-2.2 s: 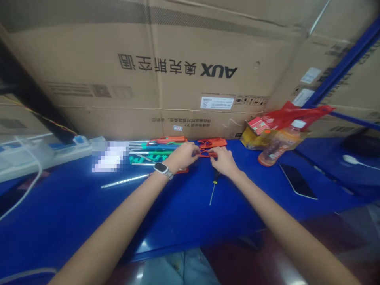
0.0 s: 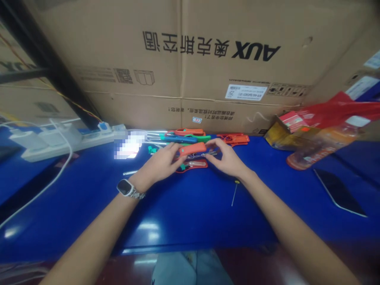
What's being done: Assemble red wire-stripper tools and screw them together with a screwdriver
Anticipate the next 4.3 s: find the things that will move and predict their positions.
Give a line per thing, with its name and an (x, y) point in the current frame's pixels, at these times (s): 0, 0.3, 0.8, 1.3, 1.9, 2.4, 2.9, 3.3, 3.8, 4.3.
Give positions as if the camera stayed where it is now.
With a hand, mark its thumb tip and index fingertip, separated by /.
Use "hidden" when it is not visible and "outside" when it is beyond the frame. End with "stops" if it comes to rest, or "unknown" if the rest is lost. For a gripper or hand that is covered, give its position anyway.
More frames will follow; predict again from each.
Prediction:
red plastic handle shell: (192, 150) (196, 159) (193, 162) (193, 161) (193, 161) (189, 156) (188, 159) (185, 163) (185, 164) (188, 164)
red tool body with long metal tube: (181, 168) (182, 166) (179, 164) (179, 164) (179, 164) (181, 166) (173, 163) (166, 165) (165, 165) (173, 165)
left hand: (187, 157)/(184, 155) (193, 168)/(184, 166) (190, 169)/(184, 168) (191, 170)/(184, 168) (190, 170)/(183, 169) (189, 164)/(185, 158) (186, 168)/(186, 157) (169, 168)/(171, 155) (166, 171)/(174, 163) (185, 171)/(183, 165)
right hand: (205, 157)/(202, 148) (201, 164)/(200, 162) (204, 165)/(200, 167) (204, 165)/(202, 167) (207, 167)/(206, 170) (209, 168)/(202, 169) (185, 166)/(183, 156) (187, 167)/(184, 160) (187, 169)/(184, 161) (188, 169)/(184, 163)

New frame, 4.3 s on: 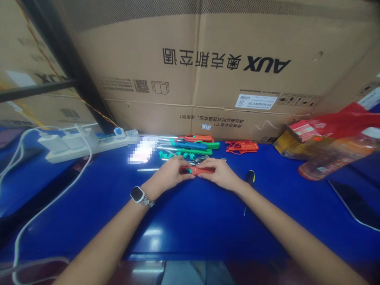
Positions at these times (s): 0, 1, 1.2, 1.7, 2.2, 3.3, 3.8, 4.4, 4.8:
red plastic handle shell: (198, 170) (201, 176) (202, 174) (203, 162) (192, 174) (194, 166) (195, 166) (196, 164) (191, 171)
red tool body with long metal tube: (183, 170) (189, 176) (192, 175) (192, 151) (182, 154) (202, 161) (205, 161) (203, 160) (184, 154)
left hand: (195, 177)/(193, 171) (197, 183)/(199, 175) (198, 180)/(203, 171) (200, 164)/(183, 131) (187, 144)/(192, 152) (202, 169)/(202, 174) (203, 169)/(203, 172) (203, 168)/(201, 170) (189, 140)/(191, 144)
right hand: (198, 175)/(194, 169) (204, 182)/(206, 175) (198, 176)/(202, 176) (204, 162)/(206, 170) (188, 169)/(188, 174) (208, 155)/(206, 160) (210, 155)/(207, 159) (207, 155)/(204, 156) (189, 172)/(190, 178)

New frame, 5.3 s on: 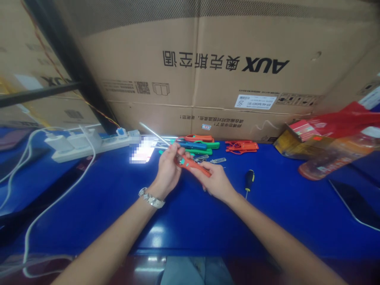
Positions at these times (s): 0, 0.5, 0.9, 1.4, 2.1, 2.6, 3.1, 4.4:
red plastic handle shell: (192, 165) (186, 167) (184, 166) (182, 176) (184, 174) (190, 168) (188, 168) (142, 181)
red tool body with long metal tube: (179, 157) (172, 155) (173, 154) (171, 157) (173, 162) (178, 155) (174, 157) (148, 150)
left hand: (179, 141)/(179, 148) (166, 137)/(172, 152) (168, 135)/(177, 147) (172, 135)/(169, 156) (169, 137)/(171, 159) (183, 142)/(188, 159) (177, 146)/(186, 162) (161, 146)/(155, 155)
right hand: (191, 170)/(199, 179) (192, 173)/(194, 179) (190, 176)/(188, 178) (184, 176)/(186, 184) (181, 181)/(186, 184) (187, 182)/(197, 185) (185, 177)/(186, 167) (184, 160)/(186, 167)

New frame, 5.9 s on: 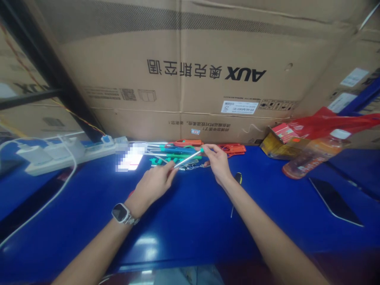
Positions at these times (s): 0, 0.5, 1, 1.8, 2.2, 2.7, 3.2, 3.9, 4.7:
red plastic handle shell: hidden (128, 197) (168, 174) (164, 175) (162, 175) (169, 174) (165, 170) (181, 185) (205, 184)
red tool body with long metal tube: (175, 167) (174, 166) (175, 168) (174, 168) (180, 166) (186, 162) (164, 145) (144, 190) (154, 194)
small green plastic collar: (202, 150) (200, 150) (191, 157) (175, 170) (186, 163) (192, 159) (164, 134) hidden hidden
black and yellow screwdriver: (237, 184) (237, 184) (237, 184) (237, 184) (237, 184) (237, 184) (237, 184) (237, 184) (237, 192)
left hand: (177, 170)/(173, 174) (175, 169)/(172, 175) (177, 170)/(175, 162) (176, 175)/(179, 158) (180, 178)/(177, 163) (182, 178)/(178, 186) (169, 156)/(179, 164) (184, 185)/(185, 179) (207, 182)/(203, 170)
right hand: (202, 145)/(203, 147) (199, 149)/(201, 149) (175, 165)/(179, 166) (172, 166)/(178, 168) (184, 158)/(189, 162) (188, 155)/(191, 159) (173, 176)/(181, 176) (195, 183)/(188, 178) (230, 185)/(236, 183)

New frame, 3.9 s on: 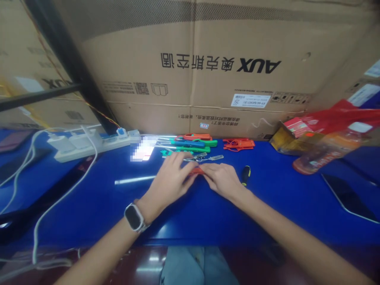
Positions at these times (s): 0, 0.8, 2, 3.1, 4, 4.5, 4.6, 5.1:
red plastic handle shell: (196, 170) (217, 172) (195, 170) (195, 170) (195, 170) (203, 168) stops
red tool body with long metal tube: (159, 177) (168, 181) (164, 177) (164, 177) (164, 177) (167, 177) stops
black and yellow screwdriver: (245, 180) (247, 185) (243, 145) (217, 143) (219, 142) (223, 141) (224, 141) (217, 143)
left hand: (195, 174)/(196, 169) (216, 174)/(212, 163) (221, 168)/(221, 166) (195, 164)/(194, 166) (194, 165)/(195, 167) (207, 176)/(197, 169) (207, 176)/(197, 170) (206, 173)/(197, 170)
right hand: (205, 175)/(198, 169) (239, 177)/(245, 176) (235, 148)/(243, 137) (211, 141)/(221, 139) (211, 142)/(222, 137) (217, 142)/(227, 136) (216, 143)/(226, 136) (210, 147)/(218, 135)

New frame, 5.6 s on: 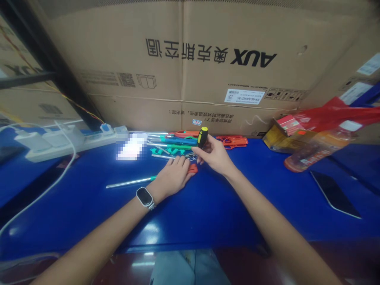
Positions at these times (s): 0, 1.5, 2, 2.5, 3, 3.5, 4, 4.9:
red plastic handle shell: (192, 169) (190, 170) (190, 169) (190, 172) (192, 176) (190, 175) (187, 177) (187, 175)
left hand: (195, 173)/(188, 169) (195, 174)/(189, 168) (195, 174)/(188, 169) (192, 173)/(188, 163) (203, 162)/(200, 166) (201, 164)/(201, 166) (197, 163)/(196, 169) (196, 164)/(198, 168)
right hand: (192, 149)/(197, 146) (197, 144)/(193, 146) (198, 145)/(195, 146) (187, 151)/(198, 150) (192, 149)/(200, 148) (191, 153)/(196, 150) (191, 153)/(193, 145) (190, 156)/(192, 153)

